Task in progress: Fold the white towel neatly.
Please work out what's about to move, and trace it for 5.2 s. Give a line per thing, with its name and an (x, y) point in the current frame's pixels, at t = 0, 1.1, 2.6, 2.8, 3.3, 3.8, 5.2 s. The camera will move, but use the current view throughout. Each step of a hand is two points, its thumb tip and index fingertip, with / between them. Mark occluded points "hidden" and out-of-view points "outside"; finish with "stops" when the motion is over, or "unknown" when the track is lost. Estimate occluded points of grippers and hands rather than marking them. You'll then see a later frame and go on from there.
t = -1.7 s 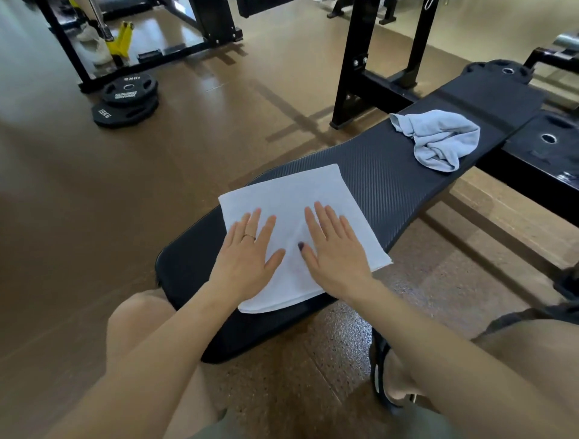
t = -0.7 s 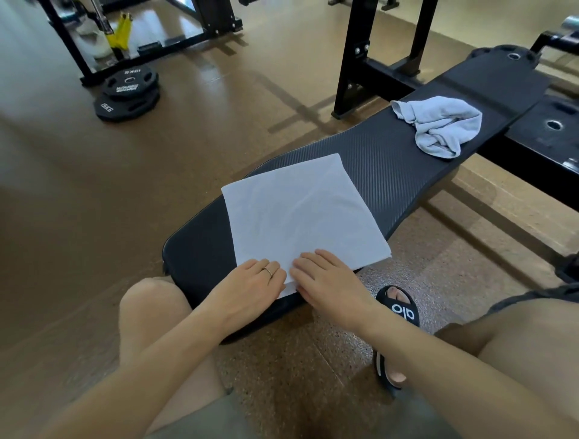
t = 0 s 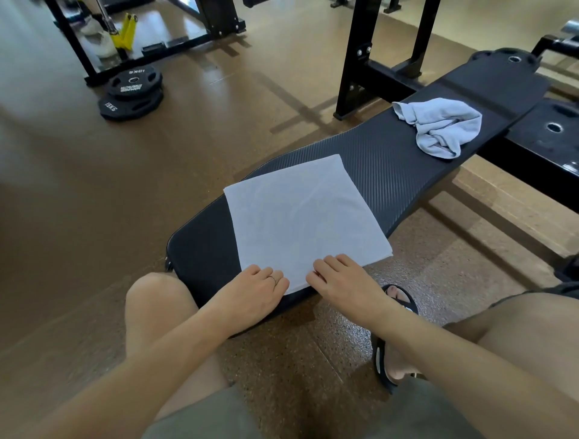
white towel: (302, 220) (302, 220) (302, 220) (302, 220) (304, 223) (291, 220) (305, 203)
left hand: (270, 294)/(272, 291) (286, 290)/(284, 284) (296, 216)/(287, 190) (274, 201)/(260, 178) (233, 191)/(227, 194) (201, 192)/(202, 187) (259, 151)/(255, 160)
right hand: (336, 289)/(318, 279) (355, 247)/(363, 222) (332, 235)/(340, 209) (312, 261)/(319, 233) (257, 317)/(258, 302) (267, 312)/(250, 297) (354, 234)/(349, 235)

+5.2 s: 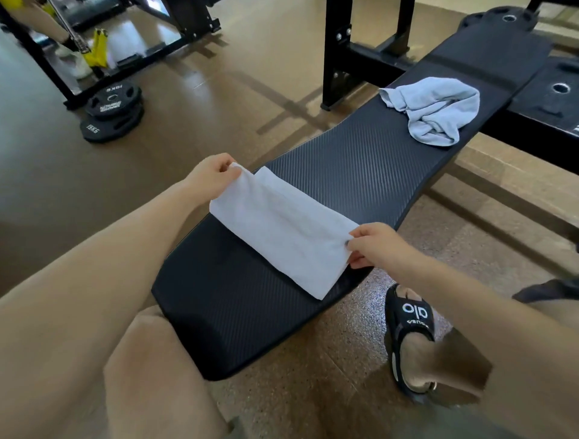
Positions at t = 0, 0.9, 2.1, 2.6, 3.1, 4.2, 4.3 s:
white towel: (285, 228) (296, 226) (289, 224) (297, 245) (296, 240) (285, 231) (284, 231)
left hand: (235, 167)/(233, 176) (261, 164)/(258, 172) (306, 229)/(297, 203) (304, 329)/(293, 297) (289, 291)/(289, 289) (267, 264)/(274, 255) (268, 262)/(276, 255)
right hand: (349, 247)/(343, 248) (360, 231)/(367, 235) (313, 251)/(316, 215) (352, 289)/(320, 252) (345, 268)/(350, 275) (324, 233)/(313, 218) (320, 252)/(309, 246)

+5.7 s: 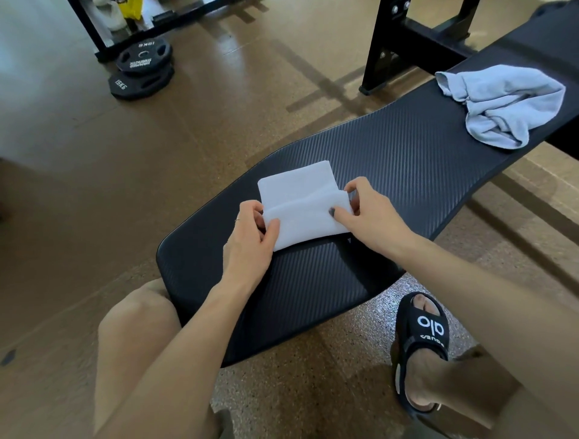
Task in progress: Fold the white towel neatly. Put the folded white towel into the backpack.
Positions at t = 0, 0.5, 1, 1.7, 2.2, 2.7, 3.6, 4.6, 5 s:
white towel: (303, 206) (299, 204) (299, 209) (296, 211) (314, 255) (330, 285) outside outside outside
left hand: (273, 219)/(264, 212) (292, 239)/(282, 217) (270, 233)/(270, 217) (265, 201)/(266, 203) (286, 251)/(304, 224) (317, 306)/(323, 261) outside outside outside
right hand: (334, 206)/(344, 195) (339, 238)/(323, 213) (332, 222)/(319, 202) (327, 192)/(312, 184) (342, 239)/(328, 231) (342, 322)/(335, 263) outside outside outside

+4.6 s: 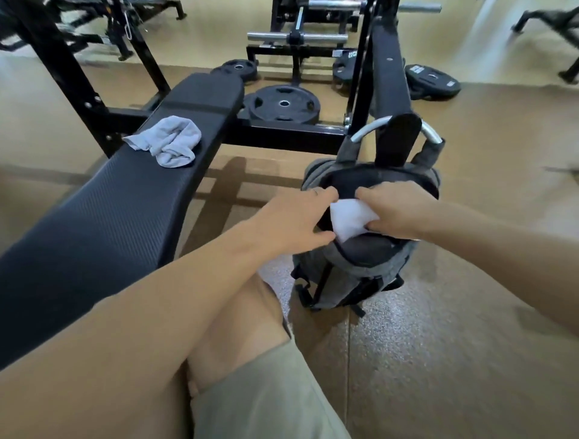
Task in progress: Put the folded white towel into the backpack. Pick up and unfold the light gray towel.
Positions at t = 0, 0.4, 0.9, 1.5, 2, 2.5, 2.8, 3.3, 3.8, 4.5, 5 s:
white towel: (352, 218) (338, 217) (340, 234) hidden hidden hidden hidden hidden hidden hidden hidden
light gray towel: (168, 139) (168, 139) (168, 139) (168, 139) (168, 140) (159, 212) (164, 248) (122, 239) (120, 294) (107, 284) (98, 257)
left hand: (331, 234)/(331, 206) (357, 250)/(333, 247) (335, 239)/(316, 238) (179, 210)/(168, 193) (168, 222)/(160, 208) (132, 193)/(127, 179) (90, 200)/(86, 197) outside/(16, 182) (81, 241)/(66, 255) (17, 233)/(21, 255) (31, 261)/(41, 256)
right hand: (364, 222)/(364, 204) (350, 224)/(346, 207) (353, 248)/(348, 223) (201, 177)/(187, 159) (179, 176)/(187, 174) (133, 181)/(125, 173) (146, 196)/(125, 184) (121, 186)/(99, 173) (47, 207)/(28, 208) outside outside

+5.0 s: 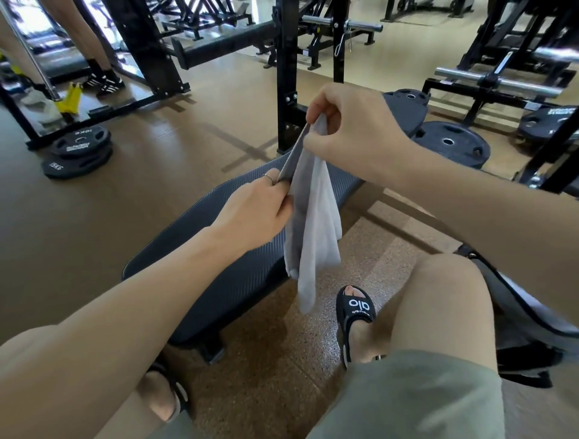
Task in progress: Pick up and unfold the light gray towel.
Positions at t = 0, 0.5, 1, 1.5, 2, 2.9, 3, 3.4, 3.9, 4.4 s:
light gray towel: (312, 210) (292, 206) (300, 186) (297, 189) (290, 205) (220, 199) (218, 204) (231, 209) stops
left hand: (291, 194)/(287, 194) (257, 184)/(245, 192) (289, 213)/(279, 203) (288, 191)/(280, 190) (233, 199)/(224, 206) (164, 158)/(155, 169) (169, 158)/(155, 171) (160, 183)/(147, 188) (175, 195)/(169, 196) (166, 180)/(151, 185)
right hand: (312, 131)/(309, 122) (335, 127)/(337, 126) (308, 97)/(301, 96) (302, 102)/(285, 108) (339, 122)/(342, 125) (325, 156)/(322, 154) (306, 178)/(319, 168) (318, 155)/(332, 153) (341, 151)/(327, 151) (323, 148)/(329, 156)

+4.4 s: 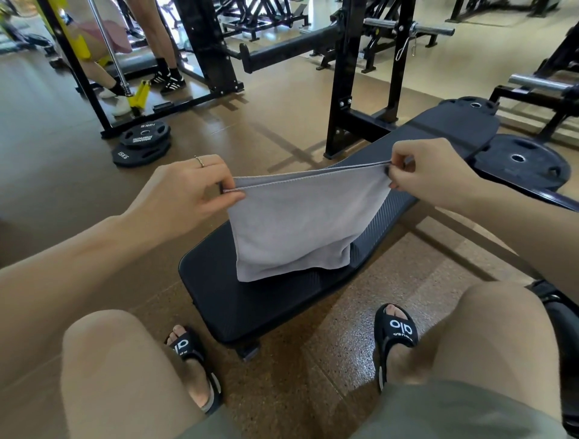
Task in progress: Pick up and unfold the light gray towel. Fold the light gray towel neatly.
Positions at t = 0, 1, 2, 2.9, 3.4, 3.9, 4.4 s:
light gray towel: (299, 220) (296, 198) (287, 194) (287, 218) (291, 248) (290, 240) (285, 230)
left hand: (241, 190)/(226, 192) (212, 145)/(211, 138) (189, 141)/(200, 136) (222, 260)/(232, 260) (235, 298)/(242, 303) (227, 256)/(233, 257) (222, 219)/(227, 221)
right hand: (395, 166)/(403, 175) (396, 133)/(405, 140) (375, 131)/(391, 132) (360, 240)/(359, 241) (375, 280)/(377, 279) (364, 242)/(365, 243) (333, 197)/(335, 204)

